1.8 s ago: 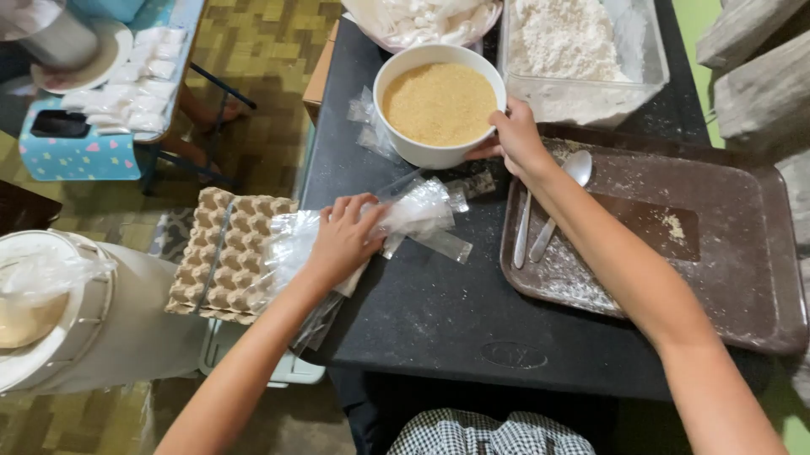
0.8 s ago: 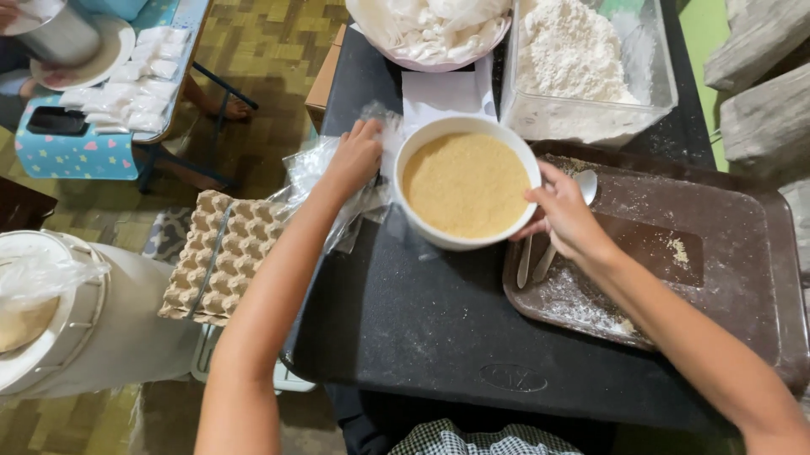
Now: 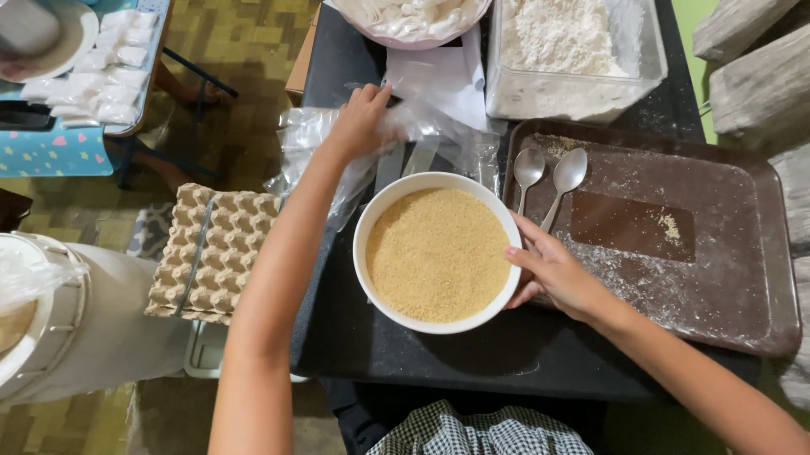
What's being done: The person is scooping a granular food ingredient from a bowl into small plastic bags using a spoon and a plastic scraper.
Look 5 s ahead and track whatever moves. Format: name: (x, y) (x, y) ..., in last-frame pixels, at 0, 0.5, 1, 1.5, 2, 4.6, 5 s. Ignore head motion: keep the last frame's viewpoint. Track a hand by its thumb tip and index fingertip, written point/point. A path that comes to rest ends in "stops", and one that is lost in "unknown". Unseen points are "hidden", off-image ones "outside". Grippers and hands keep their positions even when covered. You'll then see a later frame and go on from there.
white paper sheet: (440, 86) (437, 91) (431, 97) (417, 97) (433, 108) stops
left hand: (396, 136)/(390, 91) (411, 161)/(408, 82) (393, 177)/(416, 99) (390, 172)/(422, 119) (382, 116)/(391, 106) (383, 326)/(403, 327) (424, 92)/(431, 84)
right hand: (504, 251)/(501, 209) (506, 169)/(504, 165) (466, 234)/(462, 233) (415, 250)/(443, 238) (418, 225)/(419, 223) (573, 324)/(568, 311) (535, 155)/(522, 134)

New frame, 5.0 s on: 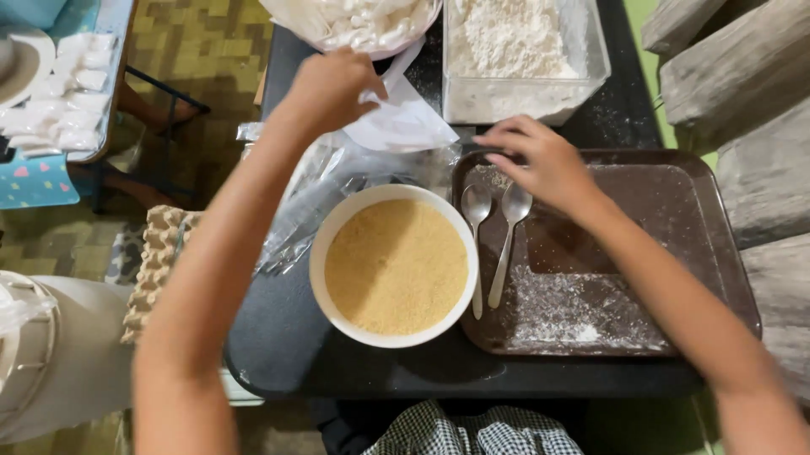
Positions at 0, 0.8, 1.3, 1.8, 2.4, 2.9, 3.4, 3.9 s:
single narrow clear plastic bag: hidden (401, 75) (407, 96) (331, 78) (290, 102) (396, 122) (539, 234) (536, 238)
left hand: (377, 108)/(384, 99) (362, 52)/(361, 51) (376, 66)/(372, 69) (295, 59)/(297, 64) (273, 93)/(269, 102) (377, 92)/(366, 105) (526, 158)/(504, 166) (546, 185)/(548, 175)
right hand: (489, 164)/(475, 144) (441, 112)/(435, 104) (422, 156)/(435, 122) (417, 172)/(426, 177) (431, 200)/(444, 204) (429, 168)/(432, 99) (541, 185)/(526, 166) (554, 204)/(569, 172)

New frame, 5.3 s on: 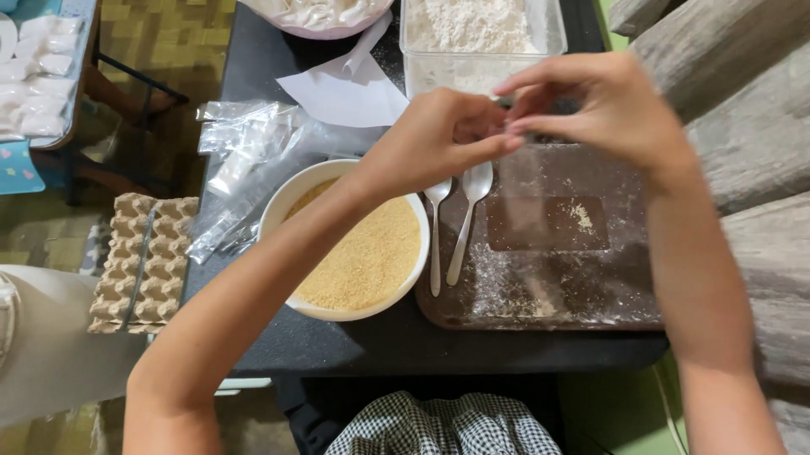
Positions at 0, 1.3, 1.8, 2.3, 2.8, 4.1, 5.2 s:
single narrow clear plastic bag: (521, 190) (494, 217) (480, 248) (470, 278) (483, 256) (491, 265) (514, 269)
rolled white paper funnel scoop: (367, 44) (381, 37) (370, 58) (381, 170) (376, 180) (377, 193) (440, 171)
left hand: (522, 147)/(511, 143) (345, 77)/(358, 78) (373, 74)/(374, 76) (327, 76)/(342, 70) (454, 190)/(472, 173) (427, 188)/(495, 150) (433, 189)/(465, 181)
right hand: (512, 138)/(500, 92) (479, 182)/(475, 177) (479, 176)/(468, 173) (471, 197)/(451, 193) (489, 194)/(484, 187) (479, 202)/(476, 191) (507, 181)/(487, 213)

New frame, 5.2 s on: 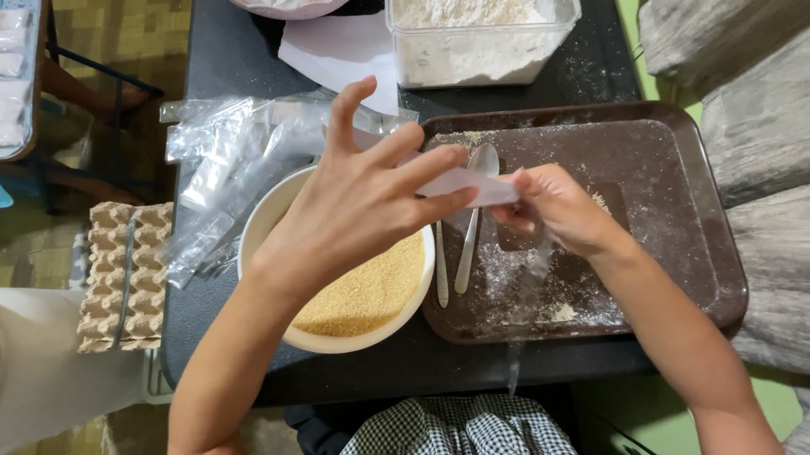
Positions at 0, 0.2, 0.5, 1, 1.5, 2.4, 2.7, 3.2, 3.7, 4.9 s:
single narrow clear plastic bag: (529, 284) (529, 284) (533, 288) (513, 249) (505, 232) (527, 250) (517, 252) (531, 261) (564, 243) (544, 278)
rolled white paper funnel scoop: (437, 177) (434, 185) (422, 187) (422, 177) (404, 160) (458, 187) (450, 184) (459, 179) (536, 85) (473, 156)
metal spoon: (475, 217) (475, 217) (475, 217) (475, 217) (475, 217) (475, 217) (475, 217) (475, 217) (485, 208) (315, 122)
left hand: (429, 199)/(467, 189) (416, 220)/(467, 208) (418, 213)/(459, 205) (392, 167)/(413, 179) (383, 184)/(419, 171) (457, 187)/(440, 191) (463, 211)/(450, 197) (471, 212)/(487, 181) (470, 236)/(468, 239) (244, 83)/(282, 92)
right hand: (517, 182)/(493, 218) (492, 203)/(487, 235) (488, 216)/(468, 227) (430, 222)/(416, 193) (425, 138)/(389, 128) (476, 160)/(431, 163) (487, 180)/(488, 208) (516, 195)/(503, 195) (575, 130)/(538, 157) (528, 193)/(502, 212)

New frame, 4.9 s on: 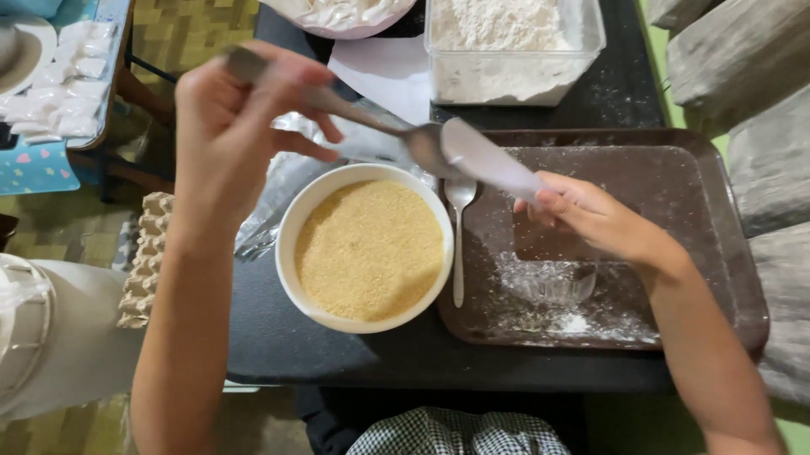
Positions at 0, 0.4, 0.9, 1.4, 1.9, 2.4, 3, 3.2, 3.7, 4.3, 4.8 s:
single narrow clear plastic bag: (551, 278) (522, 272) (507, 274) (492, 274) (494, 281) (496, 282) (491, 284) (492, 285) (489, 286) (488, 291) (491, 302)
rolled white paper funnel scoop: (491, 162) (455, 207) (425, 215) (423, 217) (420, 226) (420, 221) (430, 203) (430, 201) (457, 189) (418, 202) (408, 214)
metal spoon: (354, 114) (285, 193) (300, 202) (309, 186) (319, 182) (266, 201) (296, 218) (306, 217) (318, 225) (305, 231) (268, 245)
left hand: (305, 75)/(331, 86) (247, 140)/(273, 163) (241, 141)/(269, 154) (229, 128)/(262, 137) (262, 128)/(294, 137) (175, 148)/(213, 178) (247, 180)/(282, 200) (268, 181)/(302, 201) (289, 190)/(318, 214) (249, 207)/(288, 225) (171, 218)/(213, 231)
right hand: (539, 197)/(515, 216) (510, 218)/(502, 243) (467, 226)/(466, 244) (459, 235)/(468, 257) (455, 247)/(469, 259) (460, 247)/(472, 263) (459, 237)/(455, 256) (460, 241)/(453, 258) (480, 234)/(460, 248) (453, 231)/(458, 254) (443, 244)/(445, 253)

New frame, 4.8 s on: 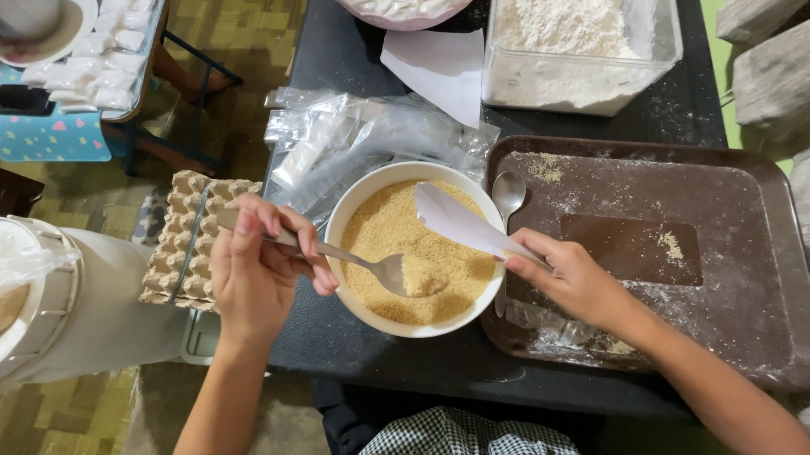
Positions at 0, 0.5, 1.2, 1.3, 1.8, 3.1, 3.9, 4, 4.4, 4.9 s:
single narrow clear plastic bag: (551, 325) (554, 327) (555, 328) (554, 328) (553, 328) (546, 306) (541, 294) (522, 289) (511, 292) (510, 299)
rolled white paper funnel scoop: (466, 224) (459, 242) (461, 242) (460, 240) (468, 229) (618, 177) (434, 212) (427, 217) (419, 226) (412, 241)
metal spoon: (335, 250) (376, 214) (339, 200) (328, 202) (293, 210) (366, 214) (349, 217) (347, 218) (353, 233) (348, 235)
left hand: (239, 213)/(278, 230) (306, 169)/(339, 189) (229, 138)/(284, 175) (217, 146)/(268, 183) (177, 164)/(225, 187) (292, 164)/(328, 194) (277, 166)/(315, 193) (276, 170)/(315, 197) (294, 191)/(334, 214) (303, 197)/(341, 213)
right hand: (503, 259)/(501, 268) (495, 269)/(494, 273) (503, 277)/(486, 272) (504, 275)/(485, 271) (514, 266)/(502, 271) (611, 247)/(559, 259) (482, 251)/(485, 250) (478, 264)/(484, 247) (467, 264)/(468, 255) (462, 257)/(463, 259)

